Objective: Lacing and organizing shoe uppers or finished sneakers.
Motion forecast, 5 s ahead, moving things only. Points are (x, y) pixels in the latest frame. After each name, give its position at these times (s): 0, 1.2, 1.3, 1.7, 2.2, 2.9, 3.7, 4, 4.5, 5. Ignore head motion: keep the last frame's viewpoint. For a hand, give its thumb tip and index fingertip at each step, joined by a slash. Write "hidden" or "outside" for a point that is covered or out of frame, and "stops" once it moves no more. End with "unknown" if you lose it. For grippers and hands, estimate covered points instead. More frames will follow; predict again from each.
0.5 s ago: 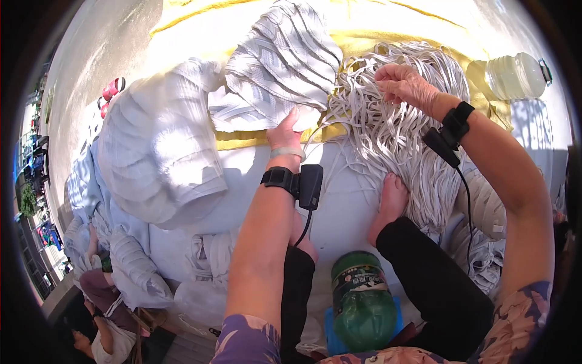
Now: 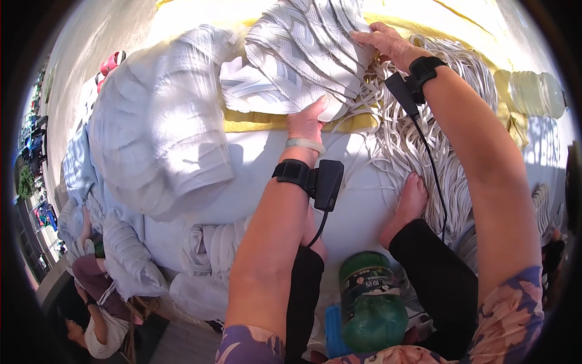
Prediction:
stack of white and grey shoe uppers: (302, 62) (241, 354) (257, 352) (264, 344) (264, 301) (232, 310) stops
stack of beige and white shoe uppers: (216, 248) (216, 248) (216, 248) (216, 248) (216, 248) (216, 248) (244, 252) (235, 262) hidden outside
left hand: (323, 98)/(315, 92) outside outside outside/(289, 360) (291, 336)/(290, 331) (242, 289)/(220, 282) (233, 265)/(227, 244) (235, 286)/(220, 261) unknown
right hand: (347, 35)/(364, 31) (243, 357)/(243, 335) (255, 352)/(257, 330) (260, 341)/(262, 323) (240, 346)/(246, 334) (373, 275)/(380, 264) (264, 238)/(280, 220) (278, 268)/(272, 239) unknown

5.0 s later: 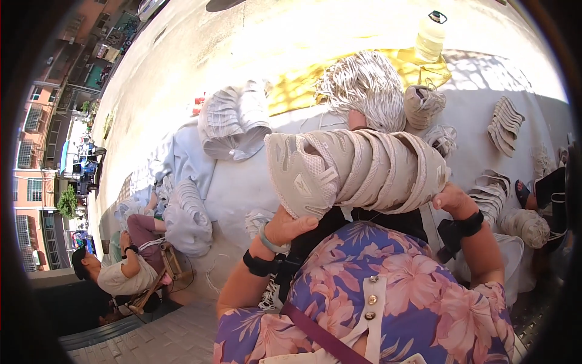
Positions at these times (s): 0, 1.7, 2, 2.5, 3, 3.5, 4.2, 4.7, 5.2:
stack of beige and white shoe uppers: (359, 171) (333, 185) (335, 179) (347, 174) (348, 173) (359, 172) (362, 149) (360, 141) (329, 162)
left hand: (323, 223)/(325, 189) (319, 207)/(314, 190) (327, 211)/(327, 190) (319, 189)/(318, 168) (321, 177)/(322, 166) (343, 181)/(337, 162) (348, 148)/(346, 130) (334, 133)/(351, 123) (320, 166)/(345, 168)
right hand: (434, 201)/(411, 169) (431, 199)/(411, 168) (428, 200)/(407, 166) (426, 192)/(406, 163) (428, 195)/(407, 164) (423, 191)/(405, 163) (433, 152)/(417, 142) (404, 145)/(399, 125) (358, 176)/(349, 147)

